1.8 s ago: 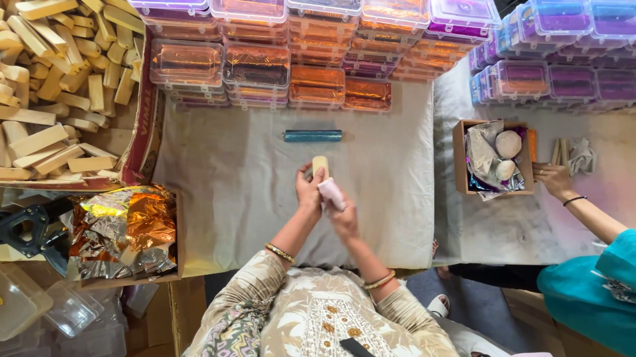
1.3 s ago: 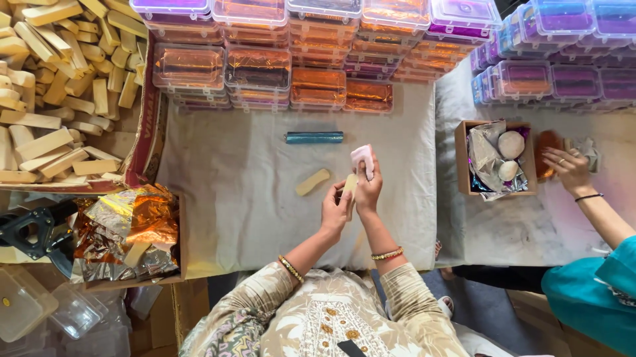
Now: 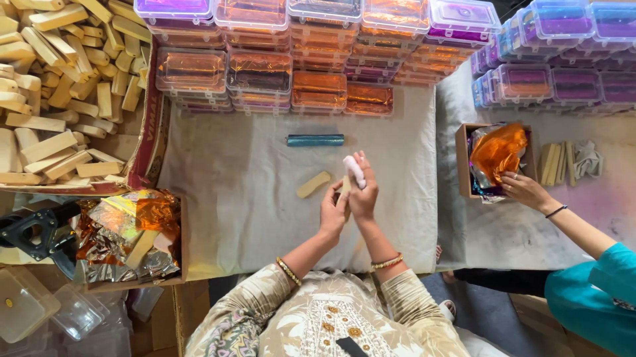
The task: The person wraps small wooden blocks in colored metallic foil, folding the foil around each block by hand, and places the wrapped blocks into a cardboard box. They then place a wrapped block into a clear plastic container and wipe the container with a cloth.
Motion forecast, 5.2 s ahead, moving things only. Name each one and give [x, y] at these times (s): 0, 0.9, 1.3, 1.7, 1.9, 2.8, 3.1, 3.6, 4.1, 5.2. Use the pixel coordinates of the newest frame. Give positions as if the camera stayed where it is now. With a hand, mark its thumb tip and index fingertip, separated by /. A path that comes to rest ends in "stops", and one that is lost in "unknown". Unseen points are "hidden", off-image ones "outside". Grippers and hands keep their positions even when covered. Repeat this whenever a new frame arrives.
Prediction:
pale wooden block: [345, 187] [341, 184] [334, 168] [333, 175] [321, 170] [334, 178] [320, 168] [342, 192] [333, 176] [357, 185]
pale pink cloth: [355, 172] [356, 166] [343, 186] [352, 179] [335, 192] [349, 175] [338, 182] [355, 165] [347, 180] [365, 178]
left hand: [345, 189]/[345, 182] [349, 188]/[343, 175] [331, 172]/[331, 157] [341, 178]/[335, 166] [318, 167]/[314, 151] [337, 180]/[341, 176] [320, 174]/[323, 165] [338, 187]/[342, 175] [334, 181]/[332, 167] [306, 198]/[313, 181]
right hand: [353, 176]/[358, 154] [357, 171]/[358, 159] [339, 192]/[340, 181] [349, 186]/[345, 181] [334, 200]/[331, 191] [347, 178]/[352, 164] [335, 189]/[334, 180] [358, 170]/[355, 161] [342, 184]/[339, 177] [366, 186]/[370, 168]

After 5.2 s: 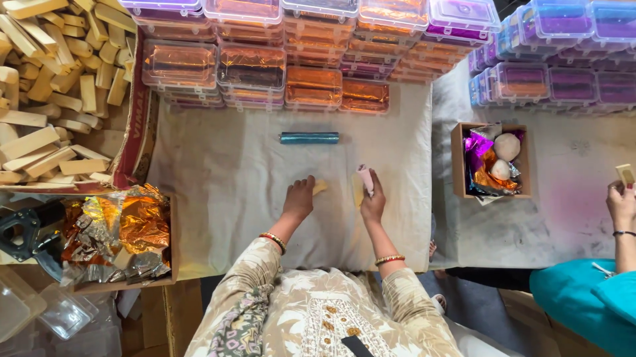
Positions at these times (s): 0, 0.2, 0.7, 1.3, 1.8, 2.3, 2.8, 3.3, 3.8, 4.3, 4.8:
pale wooden block: [317, 187] [313, 179] [331, 182] [340, 191] [312, 176] [321, 184] [330, 200] [313, 185] [305, 184] [323, 213] [312, 183]
pale pink cloth: [366, 179] [340, 189] [343, 168] [349, 166] [323, 198] [333, 175] [346, 175] [329, 192] [320, 204] [335, 182] [332, 192]
left hand: [305, 198]/[312, 181] [319, 179]/[306, 169] [335, 183]/[329, 170] [339, 188]/[333, 172] [314, 176]/[308, 169] [327, 180]/[325, 169] [335, 189]/[336, 172] [314, 177]/[316, 172] [301, 172]/[304, 165] [333, 185]/[339, 185] [320, 172]/[326, 162]
right hand: [366, 187]/[371, 169] [339, 205]/[340, 189] [342, 171]/[342, 163] [347, 168]/[353, 158] [320, 202]/[322, 183] [333, 188]/[336, 165] [340, 175]/[339, 165] [328, 192]/[329, 174] [315, 216]/[313, 199] [333, 183]/[333, 166] [332, 192]/[339, 170]

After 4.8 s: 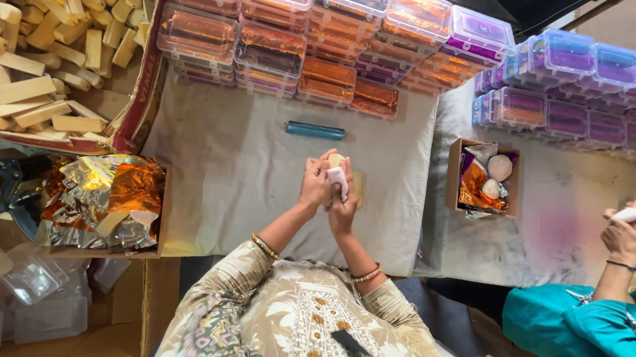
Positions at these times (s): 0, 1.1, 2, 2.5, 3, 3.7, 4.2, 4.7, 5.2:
pale wooden block: [335, 165] [323, 163] [320, 161] [310, 160] [328, 168] [322, 184] [322, 178] [305, 165] [297, 160]
pale pink cloth: [338, 181] [342, 180] [344, 192] [340, 197] [354, 180] [351, 180] [366, 172] [336, 186] [333, 193]
left hand: [326, 161]/[333, 152] [325, 164]/[322, 151] [315, 161]/[311, 147] [300, 157]/[302, 147] [330, 163]/[333, 151] [324, 175]/[325, 164] [308, 174]/[299, 170] [308, 168]/[303, 157] [294, 152]/[285, 142]
right hand: [338, 181]/[347, 161] [335, 182]/[332, 175] [323, 192]/[329, 169] [318, 198]/[320, 178] [340, 181]/[334, 176] [336, 182]/[329, 179] [345, 173]/[342, 172] [319, 188]/[318, 180] [319, 213]/[321, 184]

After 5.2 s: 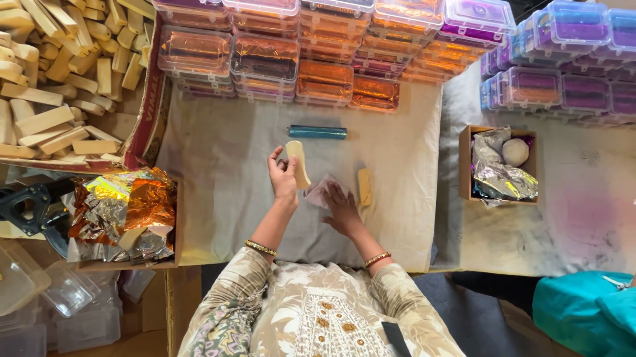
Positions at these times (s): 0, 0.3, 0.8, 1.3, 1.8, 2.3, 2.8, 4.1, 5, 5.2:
pale wooden block: [365, 186] [362, 181] [365, 186] [349, 181] [319, 161] [316, 164] [320, 166] stops
pale wooden block: [297, 164] [315, 162] [326, 160] [320, 163] hidden hidden hidden hidden hidden hidden
left hand: [293, 156]/[284, 147] [314, 158]/[309, 149] [316, 169]/[326, 154] [317, 205]/[315, 198] [308, 172]/[309, 158] [310, 180]/[306, 159] [308, 177]/[308, 157] [307, 173]/[312, 162] [286, 202]/[276, 174] [292, 209]/[286, 178]
right hand: [324, 214]/[324, 185] [354, 186]/[362, 170] [361, 203]/[370, 183] [361, 176]/[363, 174] [327, 165]/[332, 147] [332, 168]/[326, 151] [331, 172]/[330, 156] [332, 175]/[335, 160] [454, 206]/[472, 192] [456, 206]/[472, 191]

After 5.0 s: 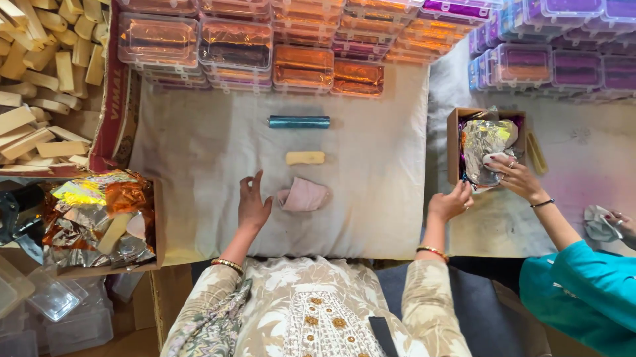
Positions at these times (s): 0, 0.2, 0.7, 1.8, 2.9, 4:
blue and silver foil sheet: hidden hidden hidden hidden [458, 163] [226, 137]
left hand: [271, 198]/[259, 170] [277, 205]/[269, 174] [286, 203]/[281, 175] [301, 197]/[303, 175] [453, 164]/[447, 162] [275, 188]/[269, 187]
right hand: [446, 193]/[463, 178] [447, 192]/[464, 176] [447, 188]/[462, 173] [439, 180]/[460, 171] [461, 168]/[468, 154] [399, 168]/[413, 154]

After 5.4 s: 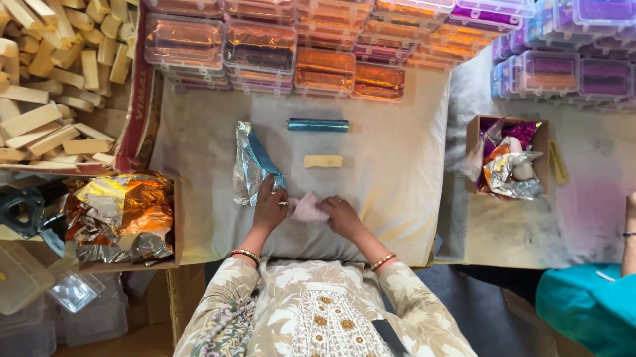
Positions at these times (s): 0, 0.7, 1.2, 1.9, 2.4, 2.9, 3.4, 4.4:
pale wooden block: [323, 161] [320, 168] [311, 178] [302, 178] [307, 178] [318, 179] [312, 178] [308, 177]
pale pink cloth: [309, 208] [303, 223] stops
blue and silver foil sheet: [254, 165] [261, 162] [310, 158] [305, 157] [307, 158] [315, 156] [309, 158] [310, 158]
left hand: [284, 202]/[285, 198] [291, 189]/[291, 182] [324, 206]/[330, 199] [314, 222]/[318, 214] [293, 207]/[301, 188] [306, 189]/[307, 179] [302, 184]/[303, 173] [299, 180]/[294, 164]
right hand: [329, 219]/[317, 205] [329, 179]/[325, 158] [324, 188]/[318, 165] [319, 182]/[306, 165] [318, 191]/[318, 164] [330, 194]/[334, 166] [335, 199]/[342, 175] [349, 183]/[349, 181]

